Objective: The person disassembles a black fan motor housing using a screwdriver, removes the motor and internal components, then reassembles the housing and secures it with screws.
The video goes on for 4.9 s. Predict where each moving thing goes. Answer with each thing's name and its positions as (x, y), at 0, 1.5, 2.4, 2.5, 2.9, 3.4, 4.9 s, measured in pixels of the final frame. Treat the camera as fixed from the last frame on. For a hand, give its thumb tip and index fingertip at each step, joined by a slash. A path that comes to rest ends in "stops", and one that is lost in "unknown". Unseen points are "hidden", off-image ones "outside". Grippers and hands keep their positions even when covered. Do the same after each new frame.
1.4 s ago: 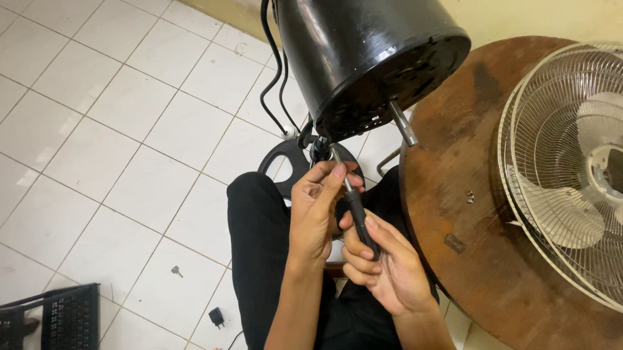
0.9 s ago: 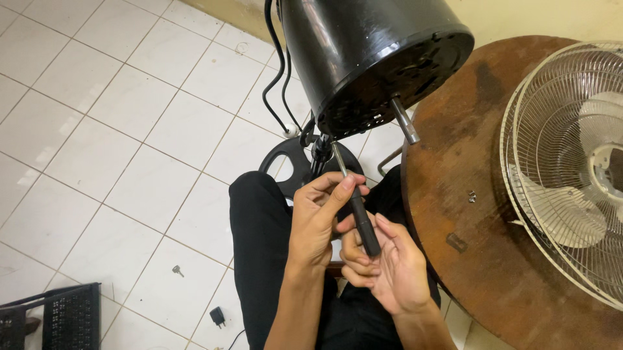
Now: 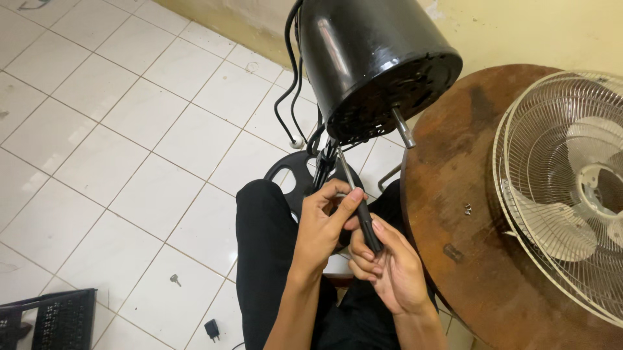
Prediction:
black-handled screwdriver: (361, 206) (347, 202) (344, 205) (344, 207) (347, 199) (347, 196) (340, 198)
left hand: (361, 191)/(363, 199) (353, 194)/(358, 202) (345, 191)/(355, 186) (348, 194)/(351, 190) (339, 175)/(350, 167) (321, 141)/(336, 146) (323, 147)/(342, 148)
right hand: (379, 223)/(352, 228) (354, 228)/(349, 223) (355, 227)/(338, 229) (345, 229)/(338, 227) (359, 223)/(341, 222) (368, 211)/(333, 219) (339, 216)/(337, 205)

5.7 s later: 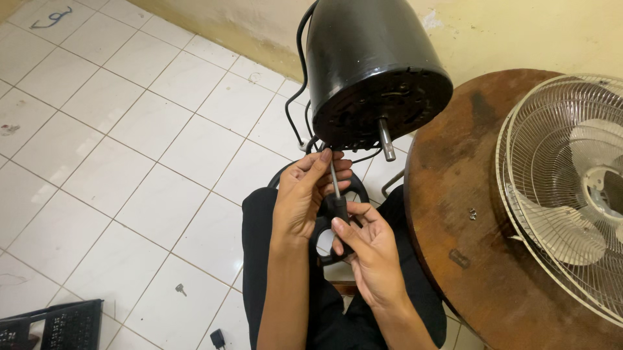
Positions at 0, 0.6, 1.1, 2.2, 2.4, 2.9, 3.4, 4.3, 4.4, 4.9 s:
black-handled screwdriver: (340, 206) (337, 207) (338, 208) (347, 209) (348, 207) (349, 209) (351, 208) (408, 243) (425, 249) (483, 267)
small metal screw: hidden hidden hidden hidden hidden (334, 153) (334, 154) (411, 200) (418, 205) (452, 225)
left hand: (325, 152)/(339, 155) (325, 153)/(340, 155) (325, 153)/(341, 156) (329, 155)/(347, 159) (328, 156)/(348, 157) (329, 157)/(346, 160) (329, 157)/(347, 157) (373, 195)/(385, 193) (388, 206)/(395, 201) (448, 229)/(445, 224)
right hand: (338, 221)/(340, 208) (348, 219)/(324, 218) (356, 218)/(333, 211) (359, 214)/(338, 209) (350, 217)/(350, 203) (369, 213)/(336, 212) (346, 220)/(350, 208) (407, 246)/(399, 237) (422, 252)/(416, 243) (471, 268)/(478, 265)

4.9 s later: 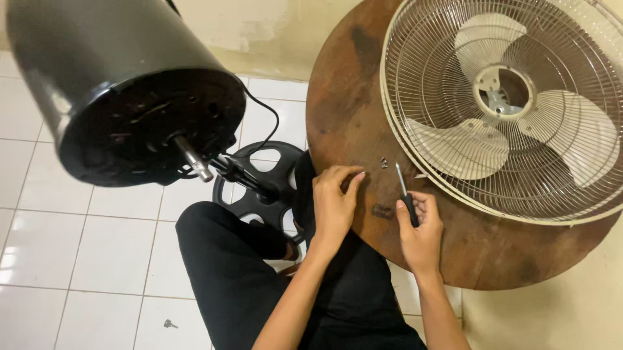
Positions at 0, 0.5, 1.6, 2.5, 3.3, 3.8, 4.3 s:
black-handled screwdriver: (408, 198) (411, 195) (388, 189) (365, 183) (333, 203) stops
black dome motor housing: (112, 63) (112, 63) (112, 63) (112, 63) (112, 63) (85, 25) (80, 17)
round black perforated cover plate: (156, 128) (156, 128) (156, 128) (156, 128) (156, 128) (134, 102) (152, 96)
small metal screw: (364, 171) (385, 165) (381, 159) hidden hidden hidden hidden
left hand: (361, 177)/(358, 172) (380, 168)/(380, 162) (354, 190)/(351, 171) (172, 190)/(162, 178) (127, 177)/(35, 137) (112, 142)/(38, 118) (124, 118)/(74, 124)
right hand: (400, 202)/(407, 196) (402, 199)/(411, 194) (384, 197)/(389, 179) (375, 177)/(379, 163) (210, 125)/(224, 50) (198, 124)/(219, 78) (210, 102)/(230, 80)

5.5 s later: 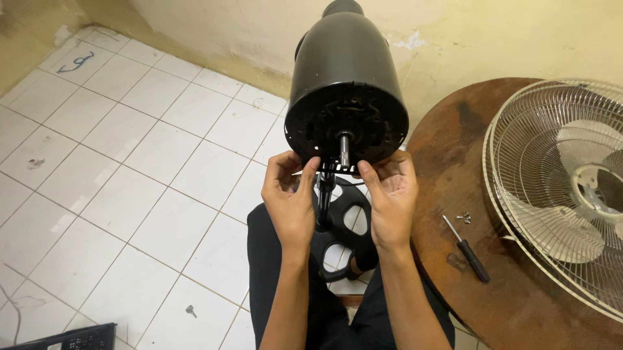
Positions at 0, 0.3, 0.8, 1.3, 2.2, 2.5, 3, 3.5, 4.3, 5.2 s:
black dome motor housing: (346, 73) (346, 73) (346, 73) (346, 73) (357, 72) (358, 76) (356, 79) (364, 78) (368, 78) (335, 97)
round black perforated cover plate: (347, 126) (352, 121) (348, 125) (356, 134) (366, 159) (373, 190) (423, 221) (450, 262) (489, 285) (507, 278)
left hand: (317, 158)/(306, 154) (311, 149)/(310, 143) (302, 144)/(299, 140) (331, 98)/(354, 59) (346, 87)/(362, 53) (366, 98)/(366, 60) (367, 125)/(362, 68) (368, 111)/(358, 72) (370, 102)/(360, 81) (344, 129)/(352, 115)
right hand: (361, 164)/(375, 147) (370, 157)/(383, 140) (371, 155)/(380, 152) (381, 166)/(389, 153) (402, 182)/(416, 179) (407, 199)/(415, 196) (456, 241)/(462, 227) (483, 289)/(482, 280) (515, 318)/(525, 311) (411, 122)/(400, 92)

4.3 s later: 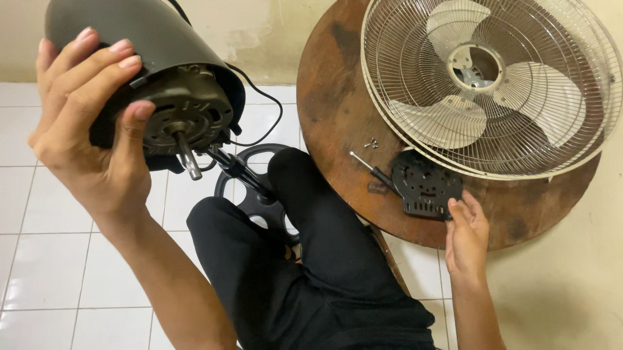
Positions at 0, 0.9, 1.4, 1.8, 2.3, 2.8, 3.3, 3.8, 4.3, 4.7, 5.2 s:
black dome motor housing: (141, 53) (126, 90) (136, 78) (158, 98) (173, 98) (182, 104) (167, 101) (160, 92) (168, 98) (175, 107) (165, 104)
left hand: (160, 91)/(135, 60) (171, 128)/(167, 107) (182, 133)/(174, 112) (207, 172)/(196, 137) (217, 165)/(203, 143) (222, 167)/(213, 152) (206, 167)/(194, 144) (242, 154)/(172, 56) (236, 163)/(185, 73) (238, 170)/(187, 77) (231, 172)/(178, 77)
right hand: (454, 205)/(461, 193) (251, 80)/(232, 38) (176, 44)/(160, 19) (140, 17)/(133, 40) (155, 22)/(154, 49) (143, 9)/(137, 34) (145, 9)/(146, 39) (149, 8)/(146, 33) (155, 8)/(151, 31) outside outside/(182, 26)

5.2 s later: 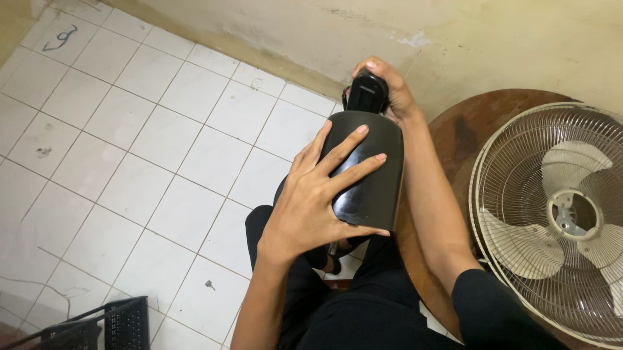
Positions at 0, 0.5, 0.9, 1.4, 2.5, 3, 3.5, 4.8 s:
black dome motor housing: (362, 170) (363, 168) (365, 170) (367, 160) (371, 143) (365, 134) (365, 137) (389, 155)
metal fan motor with shaft: (340, 232) (340, 232) (340, 232) (340, 232) (340, 232) (340, 232) (340, 232) (368, 192)
left hand: (384, 238)/(385, 159) (385, 242)/(386, 159) (389, 242)/(388, 159) (391, 238)/(384, 140) (404, 184)/(375, 114) (400, 161)/(368, 109) (396, 151)/(366, 104) (397, 227)/(356, 150)
right hand: (373, 61)/(358, 75) (387, 156)/(364, 144) (380, 180)/(362, 167) (390, 178)/(377, 157) (411, 130)/(383, 124) (411, 145)/(372, 142) (403, 187)/(376, 152) (439, 171)/(407, 143)

